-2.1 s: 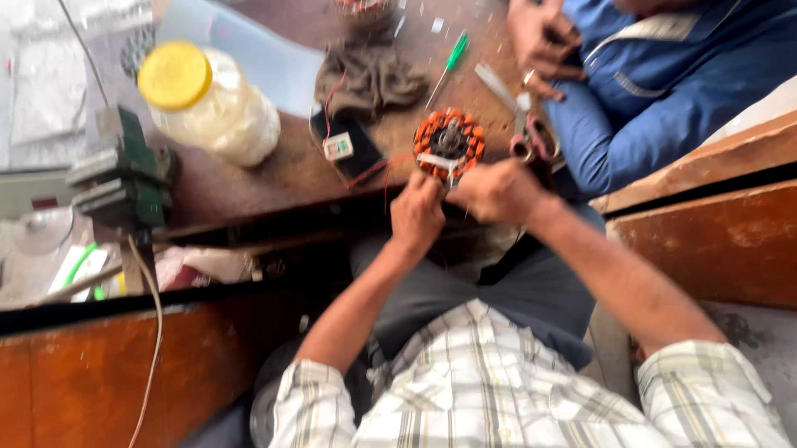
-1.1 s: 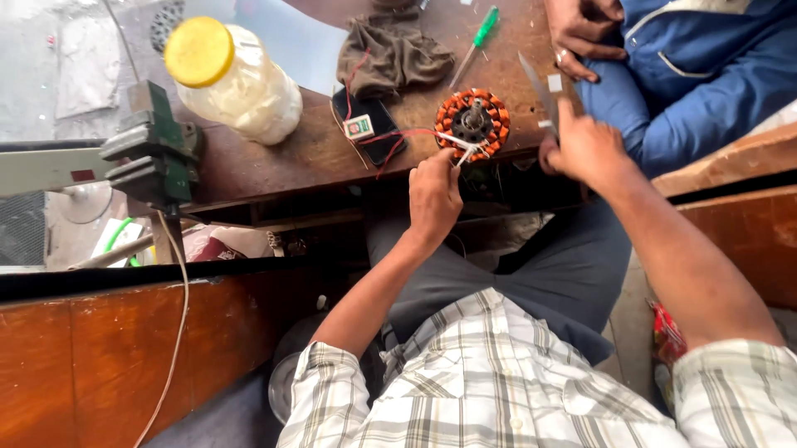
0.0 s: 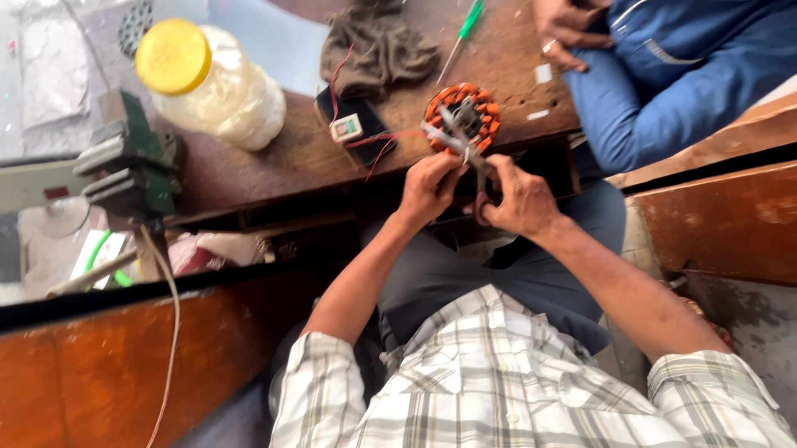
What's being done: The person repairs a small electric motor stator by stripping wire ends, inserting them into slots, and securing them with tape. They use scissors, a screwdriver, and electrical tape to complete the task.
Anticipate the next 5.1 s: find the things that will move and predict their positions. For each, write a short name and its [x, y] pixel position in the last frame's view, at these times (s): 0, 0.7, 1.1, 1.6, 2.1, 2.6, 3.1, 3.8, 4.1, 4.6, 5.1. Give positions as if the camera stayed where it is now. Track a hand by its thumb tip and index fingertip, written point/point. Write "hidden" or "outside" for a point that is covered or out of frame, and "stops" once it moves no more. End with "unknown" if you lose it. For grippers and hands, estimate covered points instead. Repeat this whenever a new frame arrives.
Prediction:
scissors with reddish handles: [474, 158] [535, 97] stops
copper-wound stator with shaft: [462, 118] [462, 118] [462, 118] [462, 118] [462, 118] [487, 119] [487, 118] [487, 118] [487, 118] [487, 122] [489, 115]
white tying string: [464, 157] [449, 175] [413, 216] [459, 194] [526, 177] [502, 169] [487, 172] [494, 167] [492, 163] [483, 159] [492, 145]
left hand: [461, 174]/[460, 172] [440, 184]/[436, 180] [400, 216]/[407, 209] [449, 208]/[453, 204] [385, 215]/[358, 174] [484, 166]/[469, 103] [436, 128]/[431, 128] [454, 139]/[455, 131] [458, 146]/[456, 130] [468, 149]/[474, 137] [469, 144]/[461, 139]
right hand: [476, 205]/[491, 162] [523, 122]/[564, 73] [677, 148]/outside [466, 224]/[458, 195] [564, 182]/[553, 189] [508, 180]/[511, 178] [490, 178]/[497, 177] [495, 177]/[501, 176] [491, 174]/[497, 174] [479, 159]/[488, 163] [475, 155]/[483, 158]

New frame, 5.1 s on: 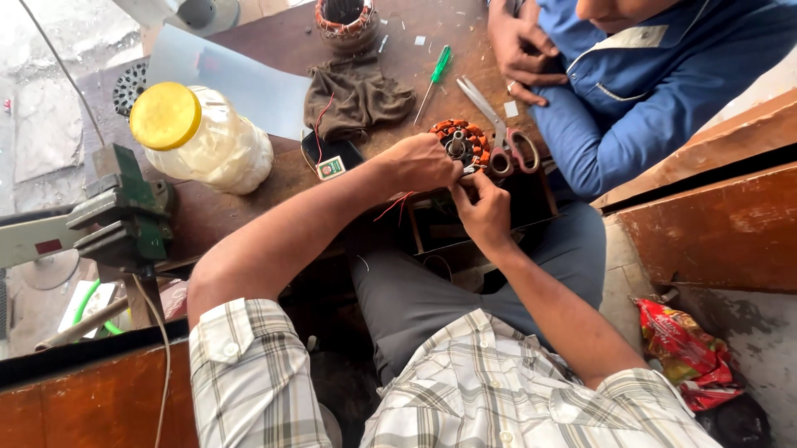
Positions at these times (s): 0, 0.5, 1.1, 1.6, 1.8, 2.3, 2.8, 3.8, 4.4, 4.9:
copper-wound stator with shaft: [458, 147] [455, 145] [454, 149] [443, 153] [447, 153] [443, 147] [444, 151] [449, 146] [441, 154] [441, 154]
white tying string: [466, 173] [458, 169] [462, 172] [455, 174] [458, 175] [453, 181] [457, 178] [453, 167] [446, 195] [435, 186]
left hand: [445, 172]/[437, 168] [452, 184]/[449, 173] [455, 172]/[455, 163] [441, 182]/[440, 176] [450, 173]/[456, 172] [454, 207]/[448, 203] [450, 204]/[443, 204] [439, 166]/[440, 166] [439, 202]/[446, 195] [439, 194]/[431, 193]
right hand: [450, 183]/[458, 186] [462, 172]/[455, 157] [464, 173]/[462, 170] [463, 175]/[467, 166] [462, 177]/[464, 168] [459, 178]/[457, 162] [470, 187]/[473, 176] [468, 170]/[483, 175] [450, 223]/[452, 222] [437, 203]/[446, 203]

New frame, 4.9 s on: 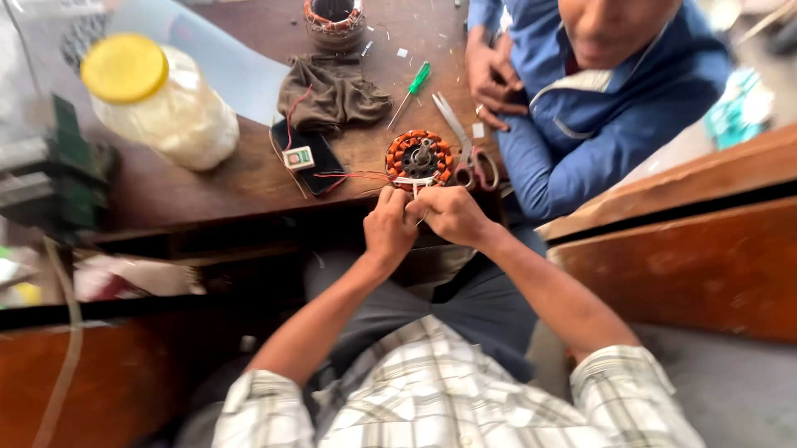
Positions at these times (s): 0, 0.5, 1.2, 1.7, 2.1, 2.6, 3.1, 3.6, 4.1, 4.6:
scissors with reddish handles: [466, 146] [466, 146] [496, 151] [454, 211] [431, 190] [426, 195] [460, 163] [427, 193] stops
white tying string: [415, 192] [422, 205] [418, 182] [422, 183] [429, 186] [379, 204] [335, 220] [295, 234] [328, 258] hidden
thin red lead wires: [351, 177] [351, 177] [351, 177] [351, 177] [351, 177] [351, 177] [351, 177] [358, 189] [355, 187] [419, 156]
left hand: [419, 200]/[411, 199] [412, 189]/[411, 187] [415, 198]/[411, 181] [420, 183]/[413, 182] [424, 195]/[424, 191] [421, 227]/[421, 221] [395, 180]/[389, 173] [243, 239]/[247, 241] [389, 249]/[383, 228] [411, 171]/[411, 160]
right hand: [417, 207]/[425, 207] [422, 225]/[434, 222] [498, 194]/[505, 145] [458, 246]/[461, 202] [434, 231]/[448, 193] [434, 223]/[443, 183] [479, 179]/[488, 154] [427, 189]/[422, 177] [389, 179]/[391, 175] [446, 151]/[441, 147]

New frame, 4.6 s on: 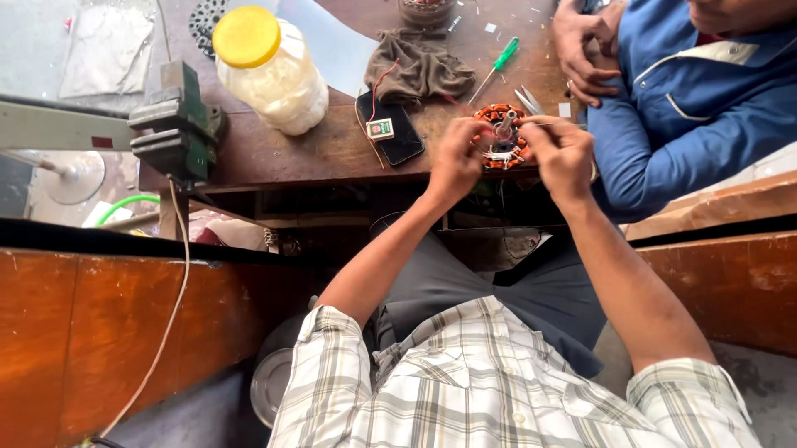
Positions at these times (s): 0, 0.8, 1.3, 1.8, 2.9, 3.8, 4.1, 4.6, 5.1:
scissors with reddish handles: [537, 111] [566, 107] [594, 142] [572, 164] [561, 181] [558, 199] [564, 194] [557, 196] [565, 187]
thin red lead wires: [498, 127] [474, 134] [487, 106] [480, 109] [495, 132] [484, 132] [494, 132] stops
left hand: [486, 142]/[488, 131] [473, 135]/[479, 127] [488, 113]/[492, 103] [489, 114]/[490, 103] [511, 141]/[512, 133] [518, 128]/[496, 91] [515, 141]/[511, 117] [505, 139]/[510, 134] [507, 135]/[509, 129]
right hand: [529, 126]/[524, 120] [539, 140]/[541, 132] [560, 167]/[588, 127] [560, 179]/[574, 152] [509, 220]/[542, 163] [523, 228]/[551, 181] [530, 224]/[559, 178] [527, 230]/[540, 188] [520, 224]/[553, 179]

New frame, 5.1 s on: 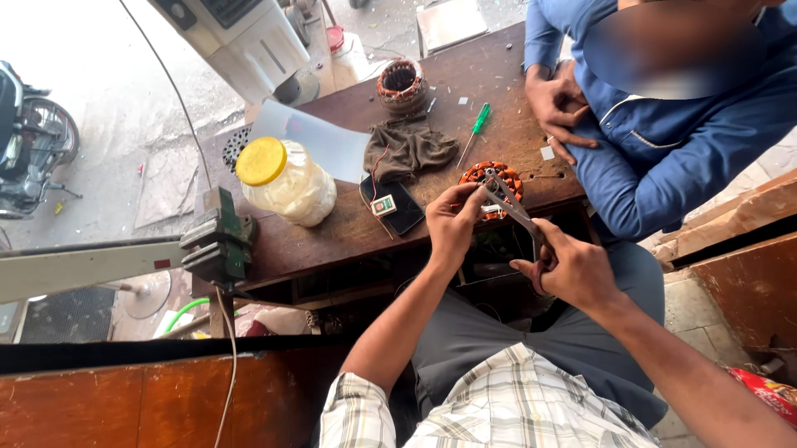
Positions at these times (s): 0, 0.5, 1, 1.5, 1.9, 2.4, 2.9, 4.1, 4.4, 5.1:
scissors with reddish handles: [529, 227] [522, 238] [532, 231] [530, 238] [526, 237] [544, 175] [524, 173] stops
thin red lead wires: [479, 188] [463, 203] [469, 196] [479, 200] [478, 204] [483, 197] [480, 200] [502, 207] stops
left hand: [481, 191]/[483, 185] [481, 191]/[476, 174] [478, 201]/[468, 177] [485, 206]/[487, 192] [484, 207]/[486, 197] [481, 202]/[484, 192] [483, 204]/[488, 200] [497, 215]/[503, 208] stops
right hand: [515, 267]/[534, 220] [520, 267]/[530, 222] [530, 261]/[539, 219] [525, 274]/[535, 230] [522, 267]/[533, 227] [544, 201]/[555, 177] [489, 192]/[483, 188] [511, 206]/[512, 200] [509, 206]/[509, 195] [510, 211]/[507, 205]

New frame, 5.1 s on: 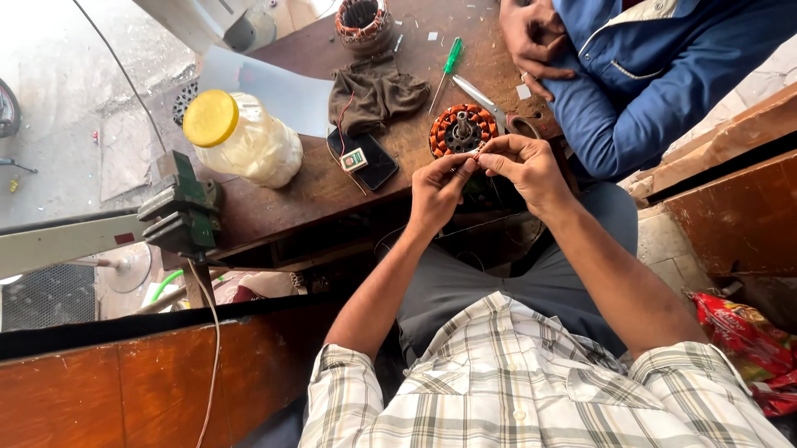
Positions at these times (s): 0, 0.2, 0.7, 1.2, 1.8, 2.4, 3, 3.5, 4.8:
thin red lead wires: [474, 154] [475, 153] [475, 156] [477, 162] [477, 168] [478, 172] [442, 165] [443, 169] [432, 169]
left hand: [471, 163]/[475, 155] [472, 164]/[474, 153] [475, 169]/[475, 159] [469, 169]/[472, 169] [472, 178]/[474, 168] [472, 179]/[476, 170] [471, 185]/[478, 174] [470, 190]/[477, 179] [326, 244]/[400, 216]
right hand: [484, 156]/[481, 149] [486, 156]/[482, 150] [483, 158]/[480, 153] [485, 164]/[485, 149] [482, 172]/[478, 176] [489, 177]/[495, 167] [480, 181]/[486, 178] [488, 183]/[484, 197] outside/[683, 174]

